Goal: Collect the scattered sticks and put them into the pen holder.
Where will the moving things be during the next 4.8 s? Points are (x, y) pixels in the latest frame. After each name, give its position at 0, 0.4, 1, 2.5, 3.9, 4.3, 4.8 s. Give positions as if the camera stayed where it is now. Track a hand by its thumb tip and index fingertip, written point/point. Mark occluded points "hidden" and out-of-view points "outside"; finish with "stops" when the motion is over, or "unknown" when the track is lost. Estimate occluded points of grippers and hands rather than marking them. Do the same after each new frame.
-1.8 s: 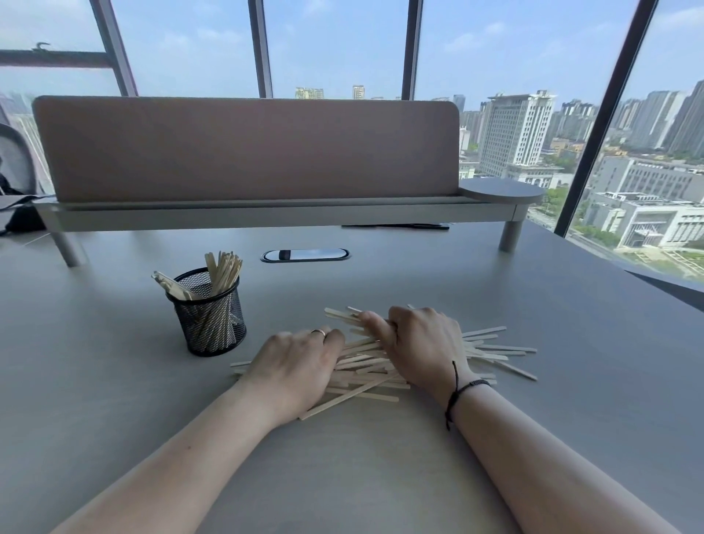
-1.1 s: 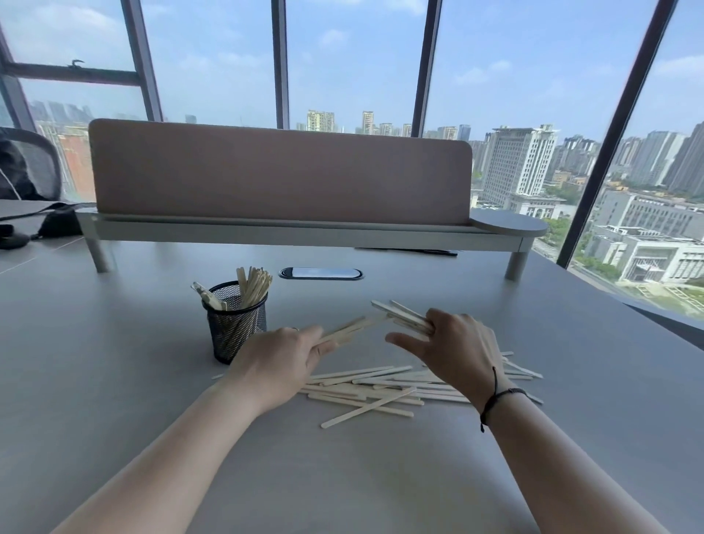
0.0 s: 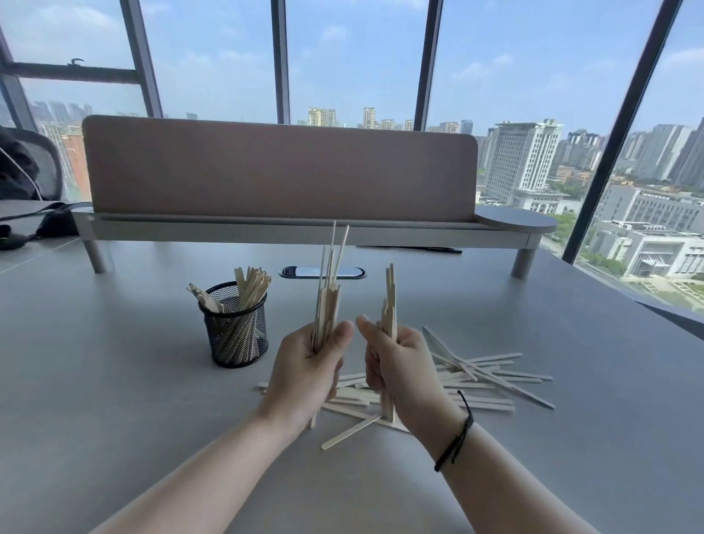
bundle of wooden sticks: (324, 319) (321, 336) (319, 353) (271, 327) (207, 293) (222, 297) (222, 297)
bundle of wooden sticks: (389, 341) (392, 358) (387, 367) (373, 362) (226, 292) (243, 293) (256, 293)
left hand: (352, 320)/(324, 359) (353, 328)/(328, 363) (356, 324)/(334, 364) (301, 271)/(271, 315) (199, 223)/(232, 231) (203, 225)/(230, 237) (229, 274)/(240, 240)
right hand: (358, 320)/(385, 358) (361, 321)/(385, 359) (355, 319)/(357, 347) (353, 293)/(389, 327) (225, 253)/(220, 244) (239, 243)/(249, 233) (260, 243)/(257, 250)

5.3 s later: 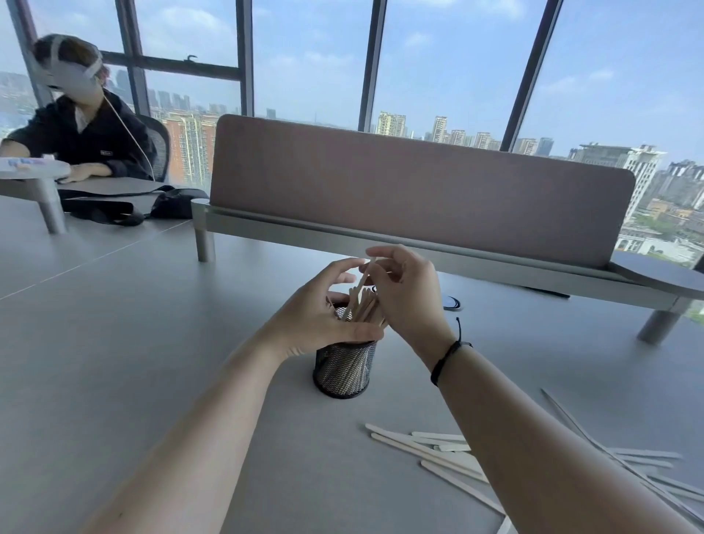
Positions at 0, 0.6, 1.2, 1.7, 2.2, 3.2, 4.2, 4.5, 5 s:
bundle of wooden sticks: hidden hidden hidden hidden hidden (501, 461) (485, 443) (489, 449) (495, 453)
left hand: (383, 341)/(372, 265) (376, 336)/(366, 269) (389, 345)/(388, 254) (375, 310)/(354, 276) (369, 259)/(341, 245) (478, 476)/(486, 438) (502, 487)/(453, 390) (507, 476)/(480, 403) (532, 509)/(477, 394)
right hand: (378, 267)/(369, 255) (357, 287)/(346, 284) (375, 284)/(335, 313) (336, 375)/(381, 310) (369, 383)/(395, 328) (545, 436)/(545, 421) (574, 431)/(586, 417) (550, 426)/(561, 423) (516, 484)/(512, 414)

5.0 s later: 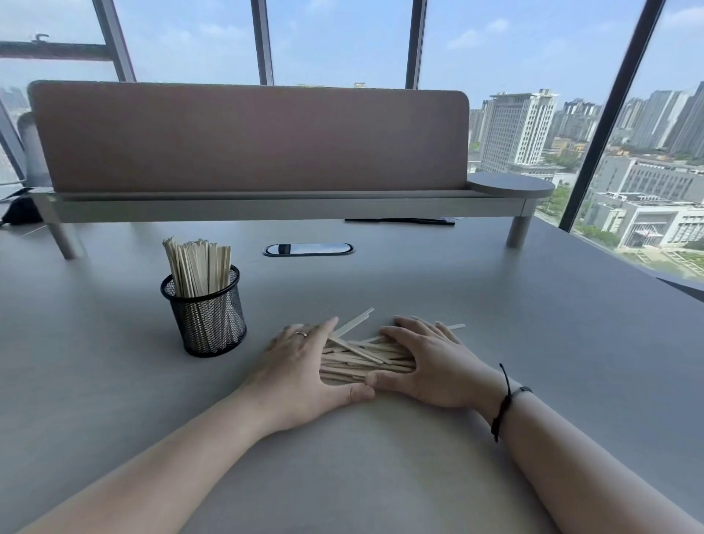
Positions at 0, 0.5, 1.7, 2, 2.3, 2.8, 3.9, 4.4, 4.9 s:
bundle of wooden sticks: (352, 358) (354, 356) (334, 350) (309, 336) (282, 306) (260, 335) (248, 336) (242, 332) (257, 332)
bundle of wooden sticks: hidden hidden (390, 357) (390, 357) (390, 357) (358, 358) (369, 355) (358, 350) (395, 297)
left hand: (374, 391)/(341, 314) (366, 373)/(351, 347) (315, 348)/(335, 339) (316, 329)/(304, 343) (318, 285)/(273, 327) (286, 281)/(276, 333) (257, 270)/(251, 317) (249, 265)/(248, 314) (274, 278)/(266, 324)
right hand: (367, 377)/(378, 325) (365, 381)/(375, 342) (363, 375)/(374, 311) (366, 376)/(390, 288) (357, 380)/(370, 310) (312, 380)/(333, 351) (311, 365)/(367, 357) (308, 369)/(369, 352) (364, 279)/(407, 309)

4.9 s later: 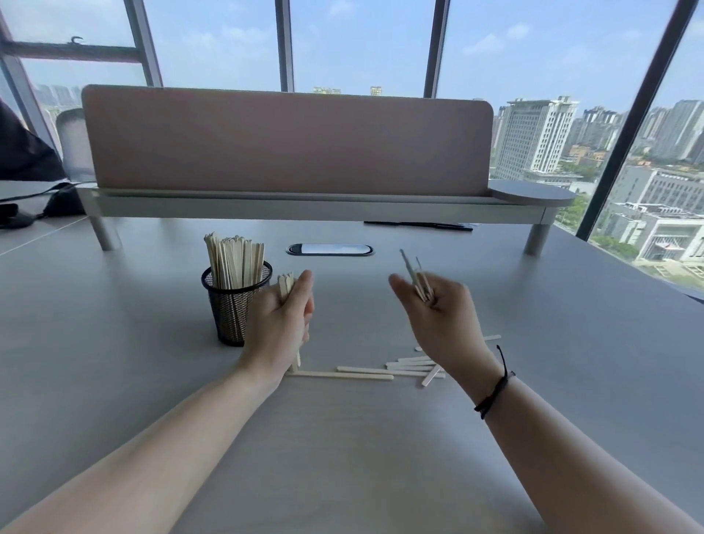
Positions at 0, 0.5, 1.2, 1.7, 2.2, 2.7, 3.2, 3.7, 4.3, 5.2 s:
bundle of wooden sticks: (292, 324) (334, 361) (324, 337) (204, 204) (242, 261) (232, 273) hidden hidden hidden hidden
bundle of wooden sticks: (426, 295) (433, 317) (419, 318) (345, 328) (341, 322) (296, 251) (233, 258) (237, 269) hidden hidden
small bundle of wooden sticks: hidden hidden hidden hidden hidden hidden hidden hidden (419, 363) (378, 352)
left hand: (307, 274)/(300, 316) (377, 371)/(359, 363) (364, 323)/(331, 346) (210, 138)/(194, 198) (251, 219)/(243, 216) (191, 247)/(227, 254) (194, 247)/(218, 243) (218, 244)/(206, 227) (376, 347)/(371, 292) (404, 397)/(377, 308)
right hand: (393, 278)/(433, 308) (403, 273)/(436, 316) (389, 288)/(427, 318) (315, 302)/(351, 335) (304, 321)/(342, 355) (273, 237)/(297, 272) (214, 199)/(224, 219) (232, 234)/(223, 227) (441, 325)/(433, 311) (403, 321)/(394, 319)

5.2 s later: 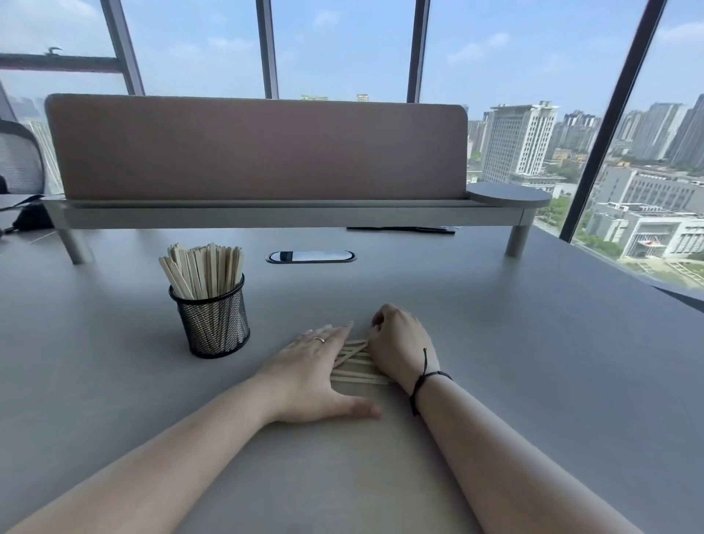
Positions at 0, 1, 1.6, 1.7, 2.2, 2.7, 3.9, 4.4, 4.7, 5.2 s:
small bundle of wooden sticks: (354, 361) (343, 357) (341, 357) (341, 357) (332, 357) (330, 358) (322, 356) (255, 306) stops
small bundle of wooden sticks: hidden hidden hidden hidden hidden hidden hidden (320, 364) (325, 369) (335, 367)
left hand: (380, 408)/(355, 315) (353, 360)/(353, 339) (350, 353)/(347, 346) (349, 352)/(348, 343) (338, 354)/(353, 338) (339, 353)/(343, 348) (328, 354)/(349, 348) (260, 285)/(269, 286) (264, 279)/(265, 299) (261, 272)/(263, 300)
right hand: (382, 328)/(373, 326) (391, 286)/(364, 307) (381, 290)/(357, 315) (381, 290)/(357, 315) (379, 291)/(356, 314) (357, 315)/(350, 319) (359, 313)/(354, 308) (313, 376)/(319, 357) (328, 364)/(326, 364) (340, 363)/(350, 369)

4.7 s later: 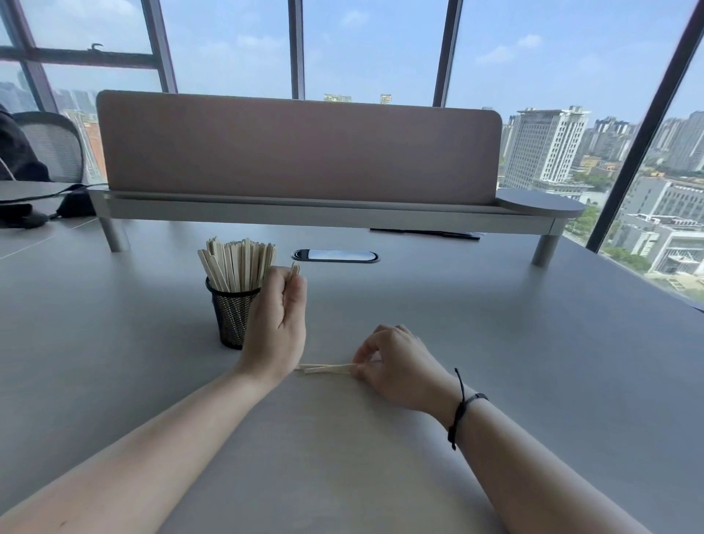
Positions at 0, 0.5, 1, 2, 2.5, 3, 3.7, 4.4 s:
small bundle of wooden sticks: (288, 306) (287, 304) (305, 329) (318, 322) (324, 333) (340, 330) (335, 348) (217, 214)
small bundle of wooden sticks: (350, 368) (360, 366) (365, 366) (387, 337) (403, 333) (391, 341) (337, 346) (219, 213)
left hand: (298, 276)/(297, 295) (296, 269)/(295, 297) (357, 345)/(340, 333) (352, 304)/(363, 318) (352, 296)/(328, 328) (377, 314)/(359, 343) (359, 330)/(350, 356) (223, 148)/(207, 193)
right hand: (353, 362)/(351, 362) (365, 362)/(374, 369) (370, 363)/(370, 359) (360, 330)/(395, 352) (370, 301)/(407, 343) (377, 284)/(391, 335) (362, 270)/(322, 288) (263, 286)/(254, 283)

